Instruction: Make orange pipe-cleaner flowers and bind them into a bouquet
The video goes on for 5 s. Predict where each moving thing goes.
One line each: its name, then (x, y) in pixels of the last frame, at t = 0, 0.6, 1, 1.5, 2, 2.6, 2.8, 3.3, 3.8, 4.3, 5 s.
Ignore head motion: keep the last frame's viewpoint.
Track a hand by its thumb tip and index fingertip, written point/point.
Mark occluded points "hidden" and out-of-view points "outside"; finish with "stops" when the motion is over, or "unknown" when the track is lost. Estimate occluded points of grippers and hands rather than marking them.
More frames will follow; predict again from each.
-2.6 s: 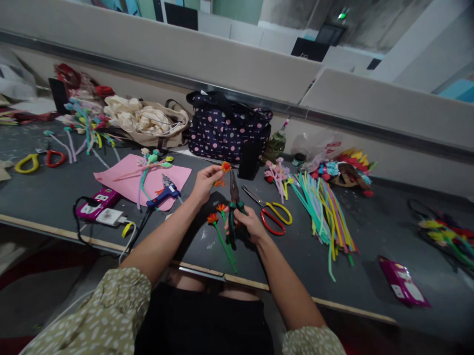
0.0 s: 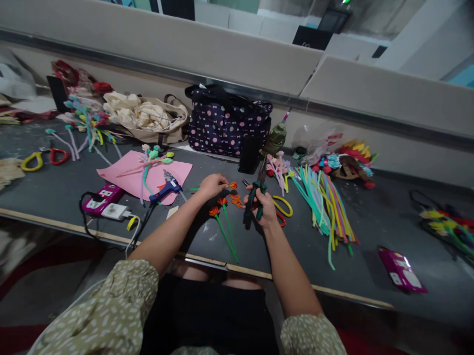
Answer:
green-handled pliers: (258, 190) (258, 188) (259, 188) (260, 188) (258, 187) (236, 198) stops
orange pipe-cleaner flower with green stem: (225, 212) (227, 212) (234, 211) (227, 209) (232, 177) (226, 162) stops
orange pipe-cleaner flower with green stem: (223, 232) (223, 232) (220, 233) (211, 234) stops
left hand: (228, 187)/(229, 187) (231, 199)/(217, 203) (237, 196)/(224, 199) (236, 200)/(226, 201) (231, 173)/(230, 172) (225, 168)/(223, 166) stops
right hand: (257, 188)/(250, 189) (257, 188)/(250, 188) (258, 187)/(250, 187) (259, 187)/(251, 187) (256, 188)/(249, 188) (237, 206)/(227, 204) stops

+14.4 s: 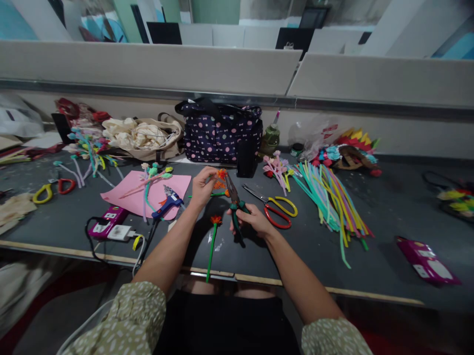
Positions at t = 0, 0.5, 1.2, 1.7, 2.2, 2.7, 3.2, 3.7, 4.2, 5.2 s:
left hand: (219, 176)/(220, 177) (218, 176)/(220, 176) (216, 174)/(218, 174) (217, 175)/(220, 174) (218, 175)/(221, 175) (218, 176)/(222, 176) (218, 175)/(220, 175) (214, 174)/(212, 171) (216, 174)/(215, 174) (218, 176)/(219, 176)

